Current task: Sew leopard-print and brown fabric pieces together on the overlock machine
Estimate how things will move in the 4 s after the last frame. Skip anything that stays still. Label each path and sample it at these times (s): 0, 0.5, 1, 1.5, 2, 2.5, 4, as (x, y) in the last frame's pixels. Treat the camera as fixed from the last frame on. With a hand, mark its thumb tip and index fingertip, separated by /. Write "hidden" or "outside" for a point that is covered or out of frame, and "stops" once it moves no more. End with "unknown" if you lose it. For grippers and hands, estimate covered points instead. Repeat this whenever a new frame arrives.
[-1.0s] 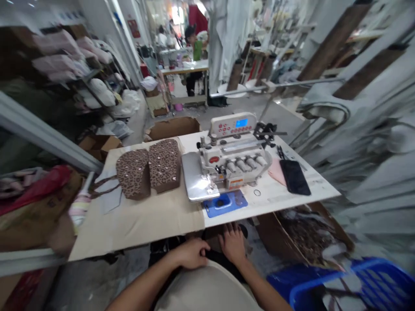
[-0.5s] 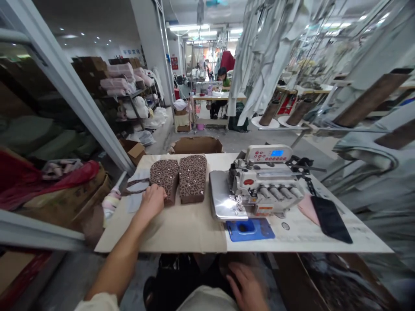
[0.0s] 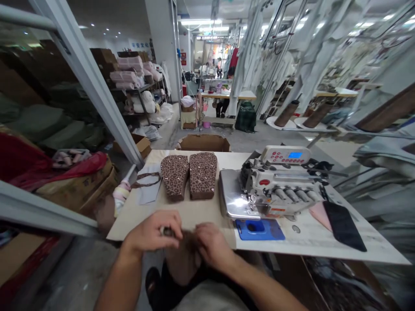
leopard-print fabric piece with brown back: (184, 255) (186, 227) (194, 228) (179, 221) hidden hidden hidden
leopard-print fabric piece with brown back: (203, 172) (203, 172) (203, 168) (196, 251) (185, 231) (186, 229) (230, 234)
left hand: (183, 252)/(185, 244) (157, 217)/(166, 216) (203, 182)/(203, 184) (193, 263)/(191, 265) (161, 224)/(164, 223) (162, 223)/(166, 220) (217, 214)/(198, 210)
right hand: (200, 244)/(194, 235) (198, 250)/(203, 243) (203, 247)/(205, 240) (212, 250)/(205, 239) (210, 223)/(207, 212) (210, 220)/(213, 222) (258, 239)/(257, 244)

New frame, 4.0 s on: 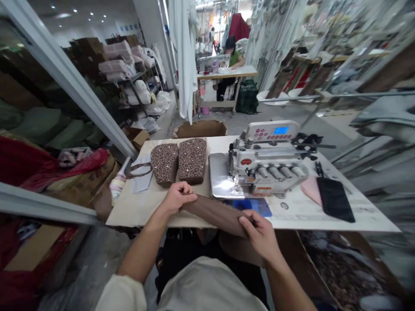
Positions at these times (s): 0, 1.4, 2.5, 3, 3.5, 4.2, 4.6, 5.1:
leopard-print fabric piece with brown back: (215, 213) (226, 177) (225, 174) (221, 194) (262, 211) (253, 243) (242, 245) hidden
left hand: (199, 196)/(182, 194) (232, 199)/(240, 197) (229, 189)/(234, 193) (211, 200)/(210, 184) (267, 255)/(272, 220) (226, 244)/(232, 242) (224, 252)/(227, 244) (197, 212)/(199, 210)
right hand: (240, 217)/(241, 221) (231, 206)/(227, 208) (239, 201)/(235, 201) (239, 202)/(235, 204) (244, 258)/(239, 245) (267, 251)/(272, 259) (258, 252)/(260, 255) (233, 240)/(236, 231)

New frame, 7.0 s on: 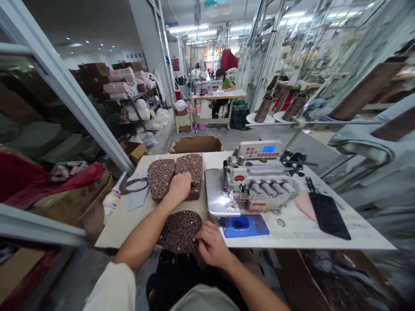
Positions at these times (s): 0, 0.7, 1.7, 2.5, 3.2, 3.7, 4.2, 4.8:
leopard-print fabric piece with brown back: (181, 231) (179, 218) hidden hidden hidden hidden hidden hidden
leopard-print fabric piece with brown back: (189, 169) (173, 239) (175, 233) (206, 230) (222, 233) (226, 242) (227, 225) (217, 191)
left hand: (190, 178)/(190, 180) (150, 233)/(152, 234) (155, 225)/(152, 224) (185, 213)/(180, 204) (212, 201)/(213, 199) (227, 224)/(240, 216) (226, 213)/(235, 211) (230, 211)/(232, 212)
right hand: (202, 241)/(195, 241) (194, 237)/(188, 226) (190, 216)/(194, 214) (229, 234)/(229, 237) (236, 256)/(234, 254) (222, 264)/(218, 268) (230, 247)/(227, 254) (227, 219)/(224, 224)

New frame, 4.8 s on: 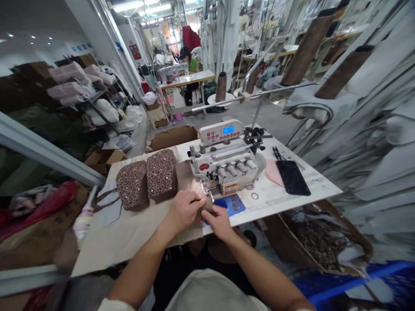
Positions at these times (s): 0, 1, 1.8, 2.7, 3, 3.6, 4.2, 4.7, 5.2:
leopard-print fabric piece with brown back: (190, 186) (190, 186) (224, 222) (234, 250) (228, 249) hidden hidden hidden hidden
leopard-print fabric piece with brown back: (132, 183) (132, 183) (132, 183) (132, 183) (132, 183) (131, 184) (145, 270) (154, 236) (158, 235)
left hand: (202, 204)/(205, 203) (183, 194)/(184, 183) (230, 255)/(231, 221) (213, 253)/(218, 246) (210, 262)/(215, 248) (134, 202)/(135, 202) (124, 261)/(133, 253) (122, 237)/(134, 229) (162, 186)/(163, 187)
right hand: (201, 212)/(201, 216) (209, 207)/(208, 210) (210, 291)/(209, 289) (247, 251)/(256, 261) (245, 252)/(253, 264) (218, 257)/(219, 263) (165, 238)/(157, 240) (171, 251)/(171, 245) (175, 244)/(177, 246)

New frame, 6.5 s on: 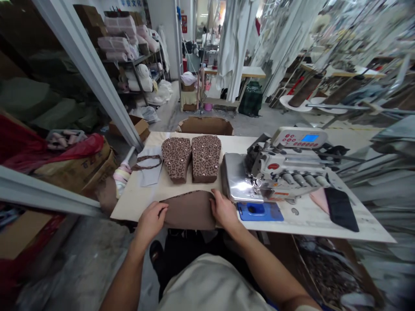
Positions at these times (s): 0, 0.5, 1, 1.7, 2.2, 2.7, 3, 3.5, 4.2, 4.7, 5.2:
leopard-print fabric piece with brown back: (188, 211) (185, 211) (215, 211) (242, 220) (247, 219) (240, 179) (240, 174) (239, 174) (237, 178) (238, 199) (279, 233)
left hand: (165, 208)/(168, 207) (167, 203)/(162, 205) (189, 193)/(183, 187) (246, 191)/(248, 188) (252, 205)/(262, 198) (250, 200)/(258, 200) (254, 198)/(258, 198) (256, 197)/(260, 196) (231, 184)/(230, 169) (235, 212)/(240, 196) (279, 249)/(278, 244)
right hand: (213, 199)/(211, 192) (203, 197)/(202, 197) (244, 210)/(244, 217) (238, 245)/(238, 243) (241, 246)/(240, 246) (249, 214)/(247, 213) (252, 205)/(249, 208) (254, 204)/(249, 206) (259, 205)/(252, 205) (258, 222)/(252, 222) (286, 253)/(273, 241)

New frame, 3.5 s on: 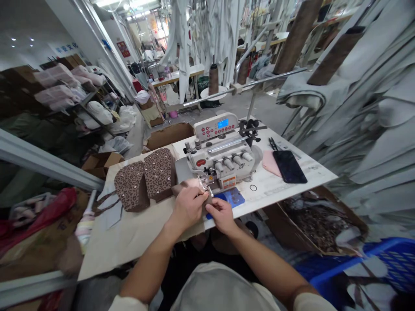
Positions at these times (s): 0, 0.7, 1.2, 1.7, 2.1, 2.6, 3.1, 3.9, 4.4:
leopard-print fabric piece with brown back: (188, 181) (190, 184) (192, 206) (238, 221) (244, 241) (234, 239) hidden hidden hidden
leopard-print fabric piece with brown back: (130, 184) (130, 184) (130, 184) (130, 184) (130, 184) (130, 184) (130, 184) (154, 255) (148, 262)
left hand: (202, 199)/(209, 195) (182, 194)/(179, 179) (189, 221)/(189, 204) (234, 241)/(236, 235) (227, 256)/(228, 259) (217, 252)/(219, 236) (155, 215)/(159, 214) (122, 246)/(127, 236) (111, 288)/(111, 293)
right hand: (205, 205)/(206, 207) (209, 205)/(208, 205) (209, 223)/(208, 224) (249, 238)/(241, 229) (260, 244)/(260, 240) (251, 242)/(254, 242) (224, 243)/(226, 227) (169, 237)/(161, 237) (176, 241)/(166, 247)

